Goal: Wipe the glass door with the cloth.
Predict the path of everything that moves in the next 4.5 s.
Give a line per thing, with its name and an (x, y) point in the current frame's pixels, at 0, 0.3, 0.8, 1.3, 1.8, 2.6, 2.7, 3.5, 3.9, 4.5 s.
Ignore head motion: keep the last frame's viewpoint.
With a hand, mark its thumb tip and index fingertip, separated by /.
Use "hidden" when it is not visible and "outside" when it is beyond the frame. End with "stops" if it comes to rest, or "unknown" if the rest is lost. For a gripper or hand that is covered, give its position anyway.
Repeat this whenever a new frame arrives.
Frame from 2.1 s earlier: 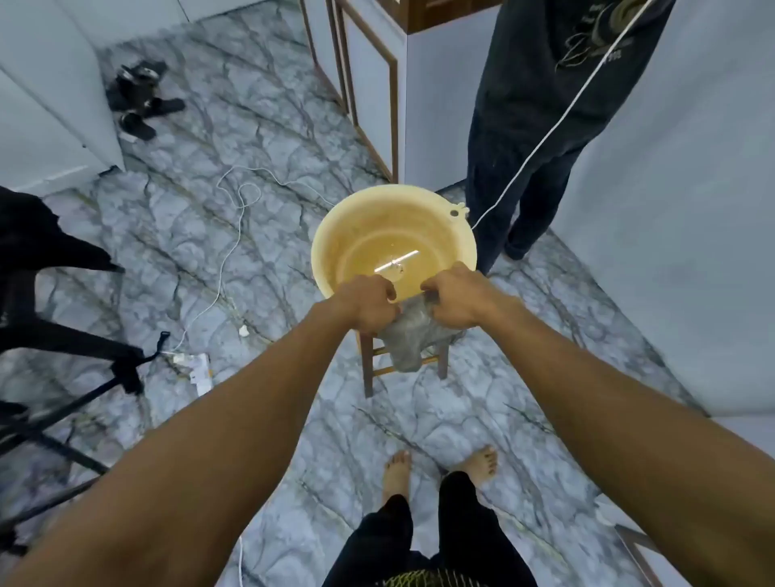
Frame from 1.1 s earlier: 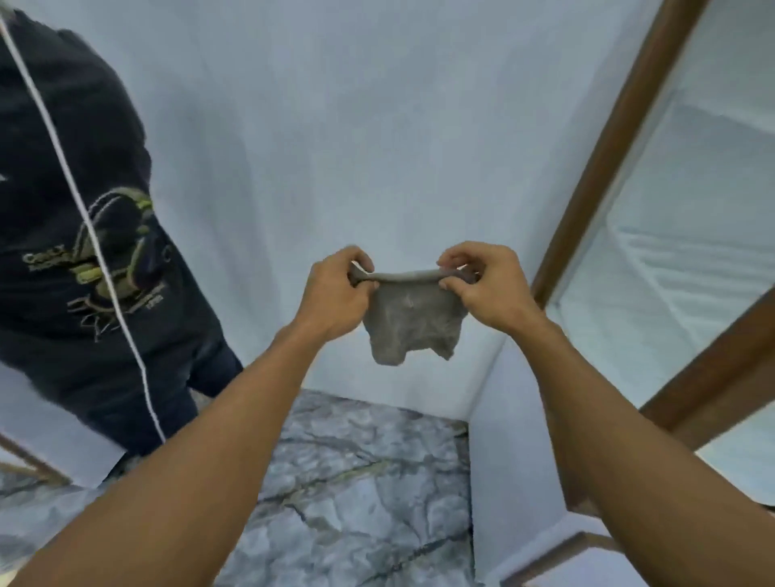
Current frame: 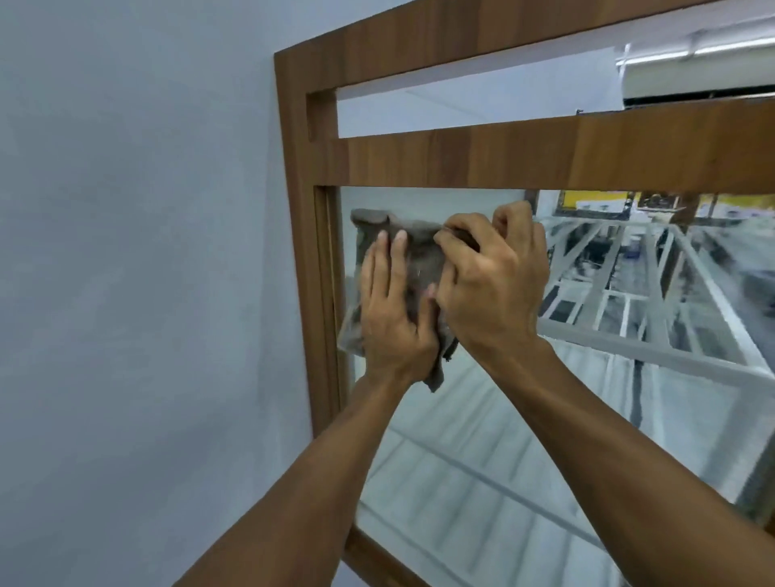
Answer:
grey cloth: (400, 288) (389, 264) (378, 276) (427, 280) (419, 282) (522, 285) (549, 288) (648, 315) (715, 322) (672, 314)
left hand: (427, 280)/(393, 233) (426, 251)/(389, 199) (416, 253)/(367, 219) (474, 292)/(442, 225) (471, 272)/(421, 218) (591, 267)/(537, 202) (621, 259)/(543, 204) (748, 317)/(717, 219) outside (745, 279)/(717, 219)
right hand: (460, 236)/(449, 237) (470, 254)/(457, 229) (489, 278)/(509, 217) (502, 282)/(519, 225) (574, 300)/(611, 236) (684, 320)/(725, 240) (744, 314)/outside outside outside outside

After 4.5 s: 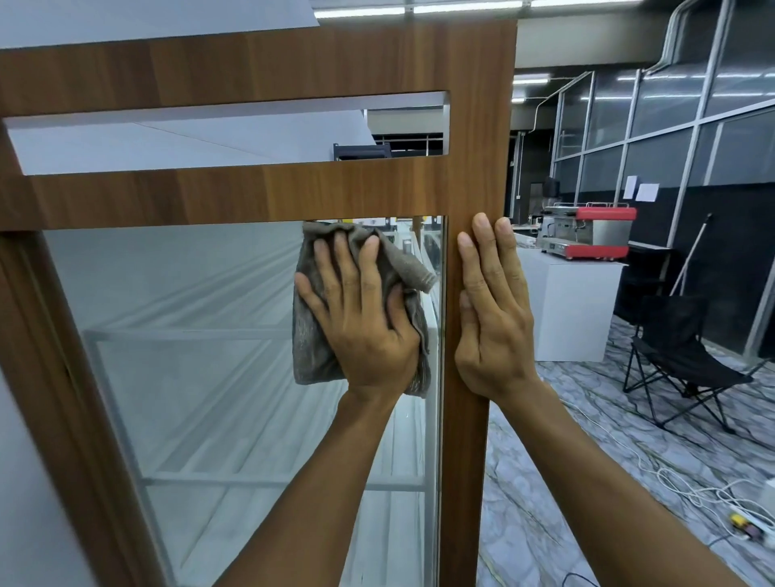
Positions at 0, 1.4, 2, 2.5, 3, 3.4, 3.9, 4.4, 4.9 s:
grey cloth: (361, 303) (367, 297) (142, 306) (122, 345) (132, 358) (166, 369) (248, 376) (318, 351) (379, 345)
left hand: (390, 271)/(367, 235) (423, 293)/(418, 237) (204, 292)/(172, 237) (174, 344)/(159, 293) (180, 333)/(139, 294) (219, 349)/(178, 307) (306, 362)/(273, 315) (369, 339)/(344, 292) (436, 337)/(414, 290)
right hand: (469, 285)/(474, 233) (446, 304)/(469, 249) (244, 312)/(238, 258) (198, 342)/(195, 295) (280, 356)/(284, 309) (301, 355)/(300, 312) (332, 350)/(331, 305) (443, 335)/(453, 288) (461, 367)/(470, 319)

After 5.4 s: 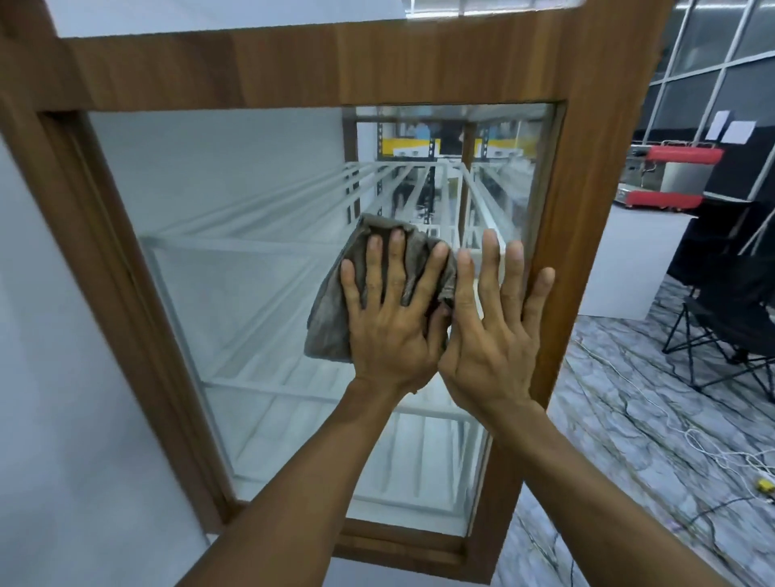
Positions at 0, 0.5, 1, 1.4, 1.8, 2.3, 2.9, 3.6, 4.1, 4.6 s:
grey cloth: (380, 295) (248, 289) (230, 313) (218, 309) (258, 321) (191, 356) (250, 329) (356, 361) (400, 320) (439, 360)
left hand: (441, 293)/(428, 242) (301, 280)/(278, 229) (282, 321)/(271, 273) (274, 320)/(258, 269) (293, 336)/(284, 281) (237, 350)/(203, 300) (296, 328)/(253, 285) (404, 382)/(401, 332) (458, 339)/(447, 286) (495, 387)/(500, 346)
right hand: (464, 295)/(482, 245) (347, 291)/(357, 243) (320, 293)/(330, 244) (315, 301)/(322, 253) (325, 325)/(326, 274) (356, 386)/(368, 332) (397, 397)/(404, 352) (455, 404)/(479, 358) (497, 413)/(516, 381) (499, 422)/(521, 378)

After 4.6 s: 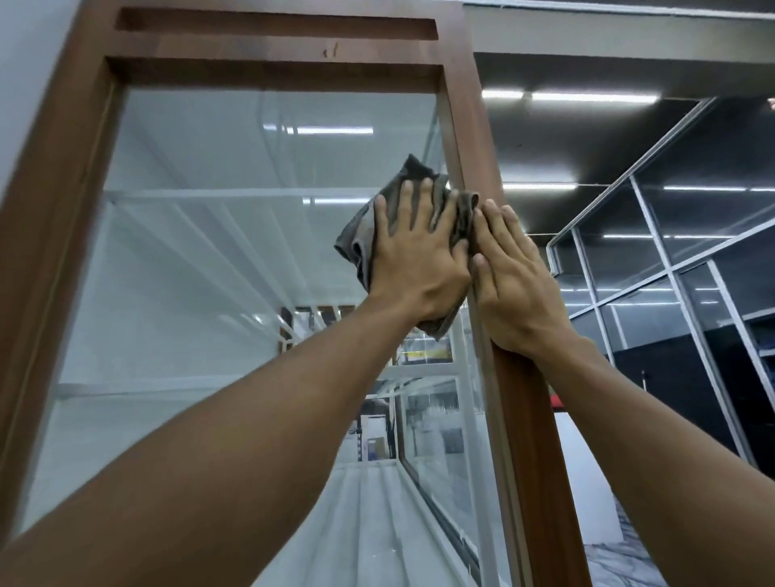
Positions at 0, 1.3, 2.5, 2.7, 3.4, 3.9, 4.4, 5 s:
grey cloth: (407, 240) (105, 304) (351, 287) (414, 322) (308, 335) (73, 388) (180, 393) (234, 384)
left hand: (464, 236)/(454, 184) (163, 282)/(135, 227) (407, 287)/(390, 232) (474, 326)/(462, 265) (362, 338)/(355, 277) (140, 364)/(120, 301) (254, 382)/(231, 315) (304, 383)/(291, 312)
right hand: (480, 254)/(481, 207) (318, 331)/(335, 274) (462, 344)/(473, 276) (482, 336)/(487, 277) (394, 358)/(404, 300) (266, 396)/(278, 332) (278, 413)/(285, 348) (374, 410)/(372, 347)

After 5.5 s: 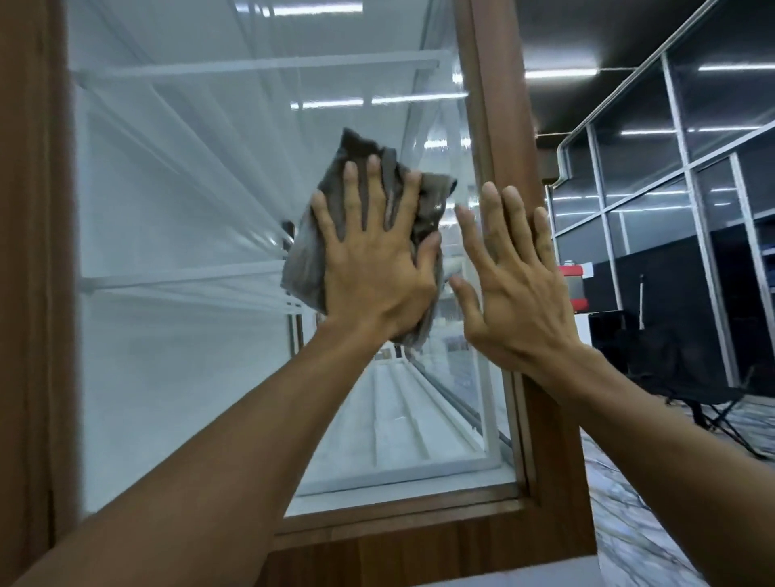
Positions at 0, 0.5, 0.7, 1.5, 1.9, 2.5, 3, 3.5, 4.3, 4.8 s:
grey cloth: (368, 236) (431, 237) (427, 273) (282, 301) (126, 336) (168, 399) (174, 418) (302, 355) (443, 329) (445, 390)
left hand: (431, 232)/(404, 167) (485, 230)/(472, 171) (489, 275)/(481, 210) (338, 298)/(326, 232) (190, 317)/(163, 254) (227, 396)/(209, 326) (234, 381)/(186, 328) (349, 358)/(338, 293) (502, 331)/(484, 267) (506, 405)/(500, 339)
right hand: (456, 271)/(469, 200) (506, 277)/(512, 215) (508, 279)/(515, 216) (361, 319)/(363, 251) (271, 345)/(281, 278) (243, 365)/(233, 300) (314, 376)/(315, 311) (381, 366)/(382, 303) (520, 348)/(532, 290) (524, 380)/(538, 320)

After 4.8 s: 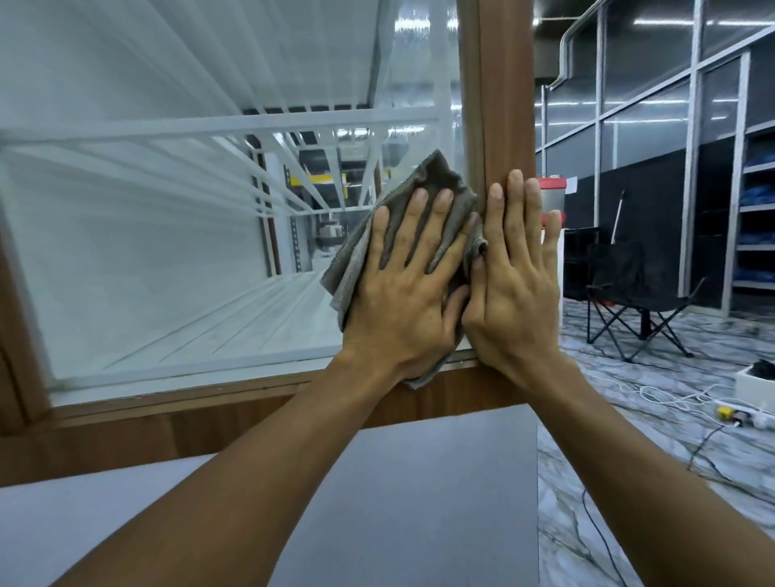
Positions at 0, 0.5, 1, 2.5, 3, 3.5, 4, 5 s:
grey cloth: (407, 261) (230, 280) (97, 297) hidden hidden (407, 307) (413, 285) outside
left hand: (466, 275)/(466, 206) (292, 280)/(265, 207) (173, 306)/(154, 234) unknown
right hand: (487, 250)/(507, 186) (351, 279)/(353, 212) (246, 290)/(240, 221) (389, 334)/(387, 267) unknown

